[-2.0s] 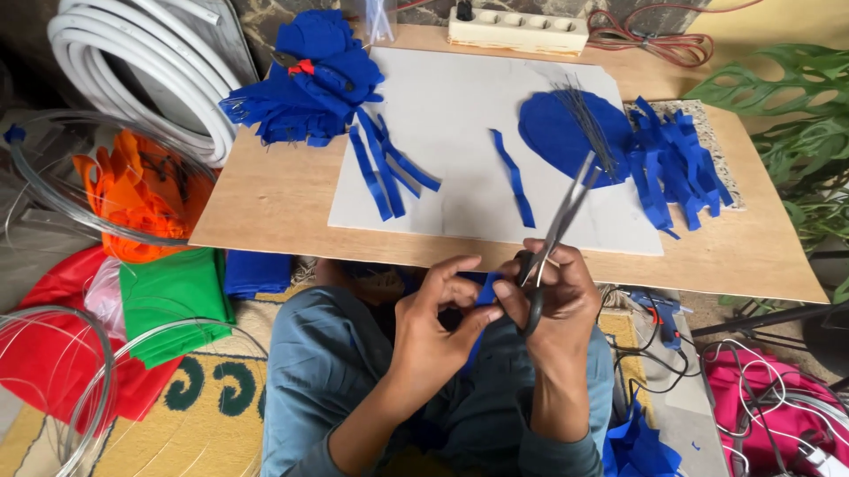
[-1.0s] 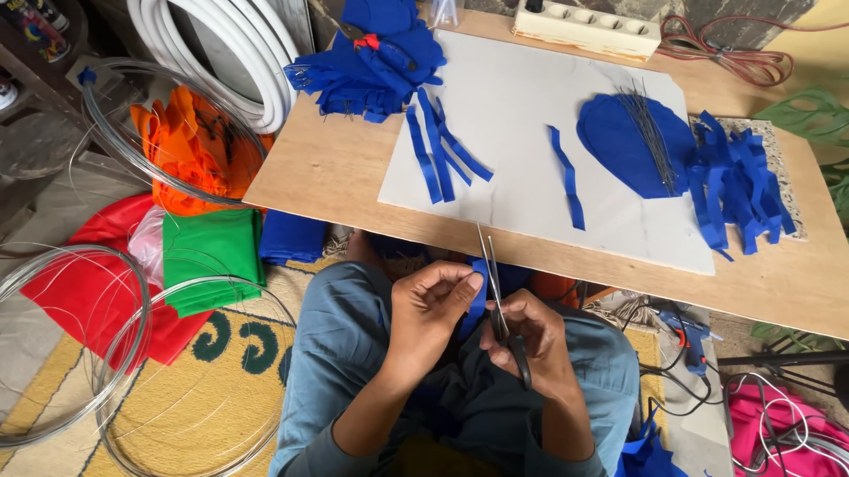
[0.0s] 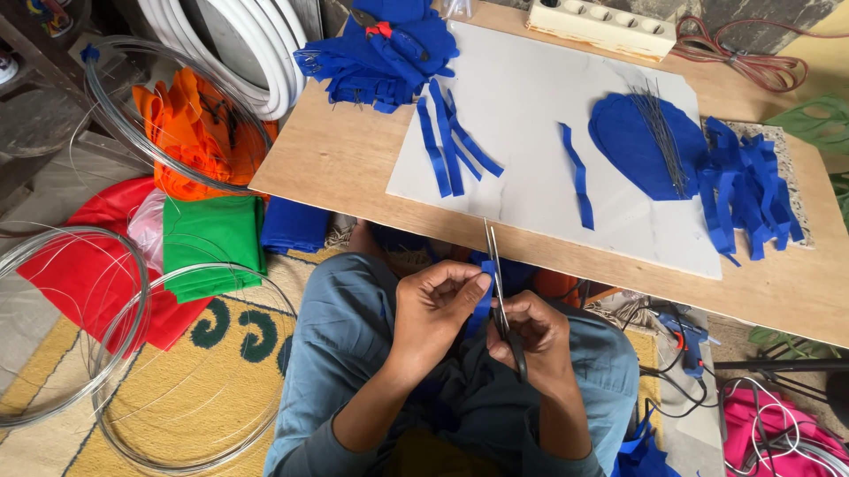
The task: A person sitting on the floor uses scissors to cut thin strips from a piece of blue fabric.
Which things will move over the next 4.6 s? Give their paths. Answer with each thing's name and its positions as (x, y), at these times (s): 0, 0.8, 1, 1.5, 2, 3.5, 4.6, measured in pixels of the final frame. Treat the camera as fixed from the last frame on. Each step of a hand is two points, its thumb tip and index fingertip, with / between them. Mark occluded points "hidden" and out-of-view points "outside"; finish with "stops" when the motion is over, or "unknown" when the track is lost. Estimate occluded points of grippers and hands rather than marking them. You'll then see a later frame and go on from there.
black-handled scissors: (503, 307) (495, 307) (492, 309) (486, 310) (484, 310) (473, 315) (472, 317)
thin blue fabric strip: (482, 299) (474, 273) (471, 274) (459, 272) (444, 270) (415, 261) (421, 268)
left hand: (487, 285)/(486, 279) (472, 280)/(476, 280) (469, 279)/(471, 278) (454, 271)/(459, 265) (443, 267)/(444, 257) (417, 253)/(400, 223) (427, 264)/(412, 235)
right hand: (488, 351)/(498, 313) (484, 353)/(489, 313) (483, 355)/(487, 312) (477, 358)/(483, 315) (475, 359)/(479, 315) (469, 363)/(471, 323) (469, 369)/(469, 324)

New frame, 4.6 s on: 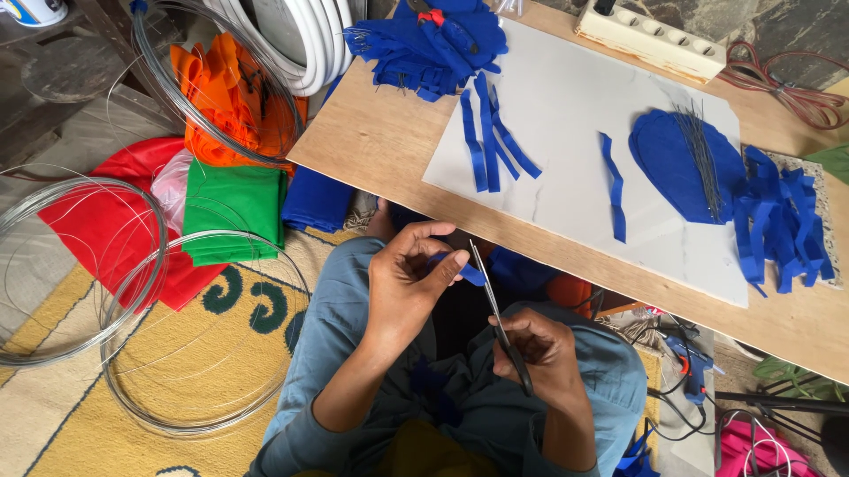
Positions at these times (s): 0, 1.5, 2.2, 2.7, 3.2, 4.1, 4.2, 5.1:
black-handled scissors: (497, 318) (570, 301) (645, 294) (646, 291) (668, 296) (688, 306) (675, 310) (607, 323)
thin blue fabric strip: (454, 264) (526, 320) (564, 184) (521, 134) (521, 142) stops
thin blue fabric strip: (616, 186) (616, 186) (616, 186) (616, 186) (616, 186) (660, 195) (661, 218) (597, 316)
left hand: (465, 260)/(452, 229) (514, 331)/(518, 313) (546, 135)/(549, 134) (504, 92)/(505, 90) (536, 77)/(546, 62) (665, 168)/(670, 159) (670, 202)/(674, 185) (616, 291)/(613, 268)
right hand: (490, 370)/(493, 325) (526, 326)/(553, 299) (594, 313)/(631, 292) (595, 314)/(630, 291) (614, 314)/(652, 292) (636, 331)/(674, 304) (632, 336)/(667, 306) (584, 363)/(597, 341)

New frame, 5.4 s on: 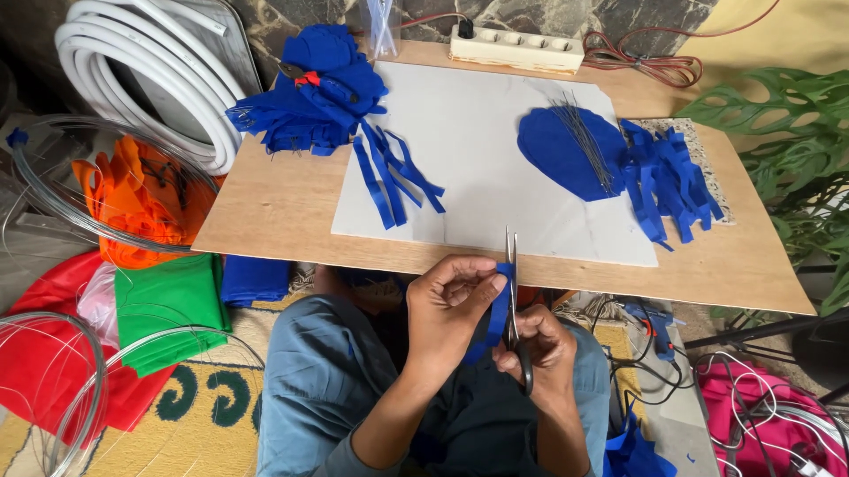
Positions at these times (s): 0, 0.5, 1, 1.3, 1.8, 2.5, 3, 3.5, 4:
black-handled scissors: (513, 318) (510, 314) (503, 313) (501, 313) (493, 318) (483, 322) (475, 326) (480, 328) (553, 265)
thin blue fabric strip: (496, 314) (487, 321) (482, 301) (475, 299) (442, 277) (425, 259) (414, 254) (404, 252) (463, 336)
left hand: (502, 287)/(494, 267) (505, 287)/(500, 271) (491, 287)/(492, 288) (481, 283)/(483, 285) (464, 272)/(465, 272) (449, 269)/(432, 243) (433, 266)/(407, 228) (420, 263)/(400, 226) (475, 349)/(474, 340)
right hand: (498, 361)/(511, 328) (496, 353)/(510, 329) (489, 359)/(502, 326) (488, 359)/(500, 331) (484, 365)/(492, 330) (476, 370)/(483, 336) (469, 375)/(474, 337) (470, 377)/(477, 341) (507, 289)/(533, 257)

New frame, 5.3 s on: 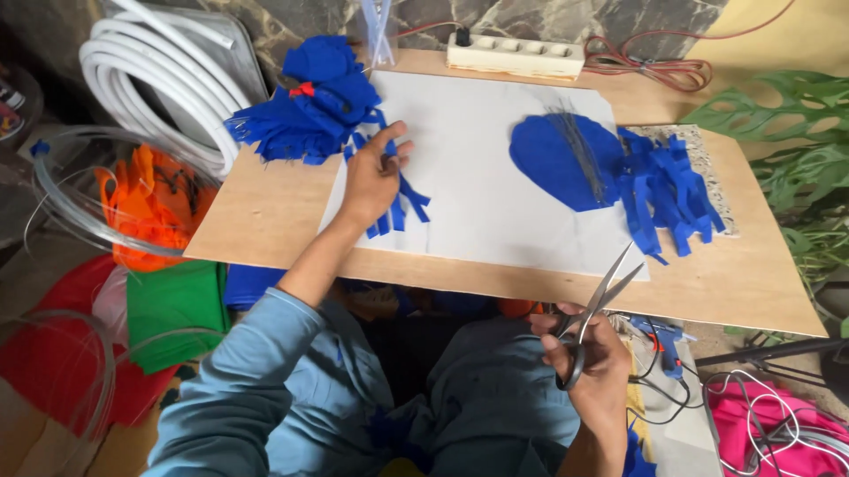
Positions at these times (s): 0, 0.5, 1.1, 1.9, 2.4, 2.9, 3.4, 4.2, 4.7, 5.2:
black-handled scissors: (590, 311) (715, 341) (775, 359) (675, 344) (486, 341) (446, 334) (451, 333) (452, 333) (448, 336) (443, 340)
thin blue fabric strip: (390, 152) (422, 169) stops
thin blue fabric strip: hidden hidden (638, 190) (649, 135) (419, 344) (408, 326) (415, 327) (422, 324) (415, 297) (396, 300)
left hand: (388, 168)/(403, 129) (431, 119)/(436, 83) (649, 166)/(635, 144) (646, 131)/(654, 107) (426, 290)/(431, 280) (413, 299)/(418, 295) (421, 305)/(423, 297) (430, 317)/(428, 304) (414, 306)/(418, 308) (400, 300)/(403, 309)
right hand: (541, 341)/(562, 307) (651, 350)/(692, 326) (709, 360)/(764, 359) (624, 370)/(672, 339) (470, 387)/(477, 340) (429, 375)/(439, 332) (433, 375)/(444, 333) (436, 375)/(445, 337) (435, 378)/(444, 340) (431, 383)/(438, 342)

